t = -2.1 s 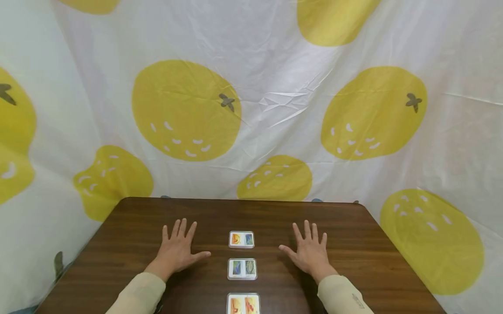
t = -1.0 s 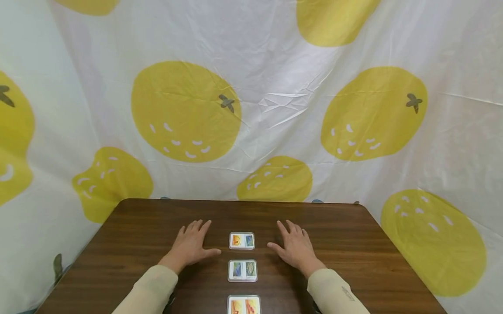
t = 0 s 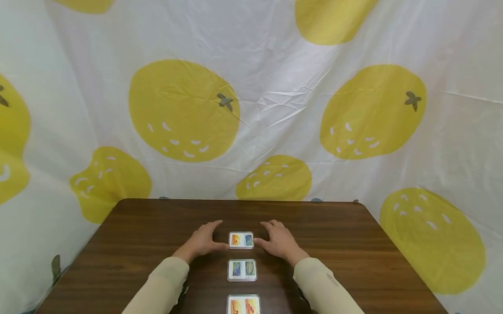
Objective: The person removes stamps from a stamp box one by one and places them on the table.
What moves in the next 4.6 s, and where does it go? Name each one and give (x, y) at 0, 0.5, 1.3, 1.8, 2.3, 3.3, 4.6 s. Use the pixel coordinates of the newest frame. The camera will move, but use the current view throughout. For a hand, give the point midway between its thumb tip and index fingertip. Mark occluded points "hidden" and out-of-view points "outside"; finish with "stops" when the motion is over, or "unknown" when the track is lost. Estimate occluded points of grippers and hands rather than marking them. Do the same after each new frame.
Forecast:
left hand: (230, 229) (236, 231) (237, 234) stops
right hand: (260, 227) (251, 230) (248, 234) stops

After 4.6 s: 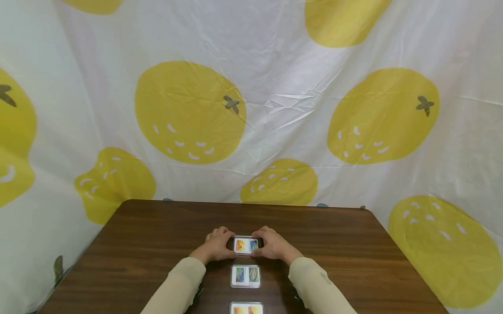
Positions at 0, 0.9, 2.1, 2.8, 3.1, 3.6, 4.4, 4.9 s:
clear plastic box lid: (247, 244) (255, 243) (285, 242) (302, 246) stops
right hand: (254, 240) (262, 239) (291, 237) (306, 242) stops

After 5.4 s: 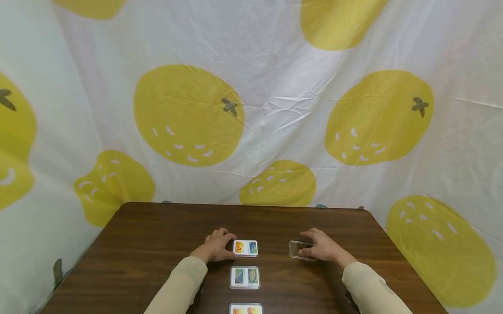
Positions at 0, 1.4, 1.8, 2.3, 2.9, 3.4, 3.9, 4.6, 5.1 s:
right hand: (299, 238) (265, 229) (262, 233) stops

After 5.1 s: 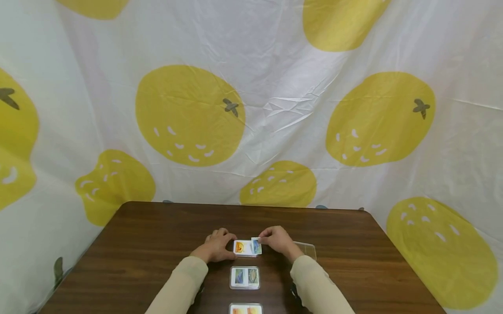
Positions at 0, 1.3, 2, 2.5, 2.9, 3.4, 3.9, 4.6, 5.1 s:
blue stamp: (256, 246) (266, 244) (266, 249) (266, 249) stops
right hand: (261, 236) (272, 235) (272, 239) (271, 239) (271, 240) (270, 240) (269, 238) (263, 234) (258, 233)

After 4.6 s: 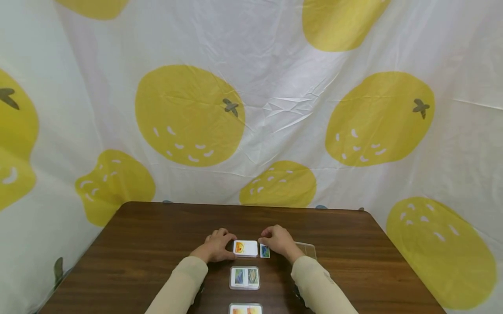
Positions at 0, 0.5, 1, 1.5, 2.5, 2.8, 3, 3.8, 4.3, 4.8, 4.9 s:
right hand: (263, 234) (258, 233) (253, 235) stops

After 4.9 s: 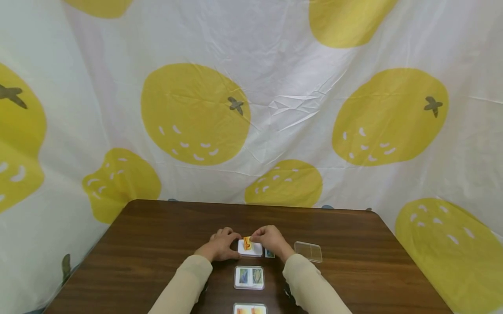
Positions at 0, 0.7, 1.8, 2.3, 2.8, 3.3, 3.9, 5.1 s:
orange stamp: (248, 243) (260, 237) (282, 244) (282, 248) stops
right hand: (254, 235) (265, 230) (287, 236) (287, 239) (286, 240) (285, 240) (286, 238) (307, 238)

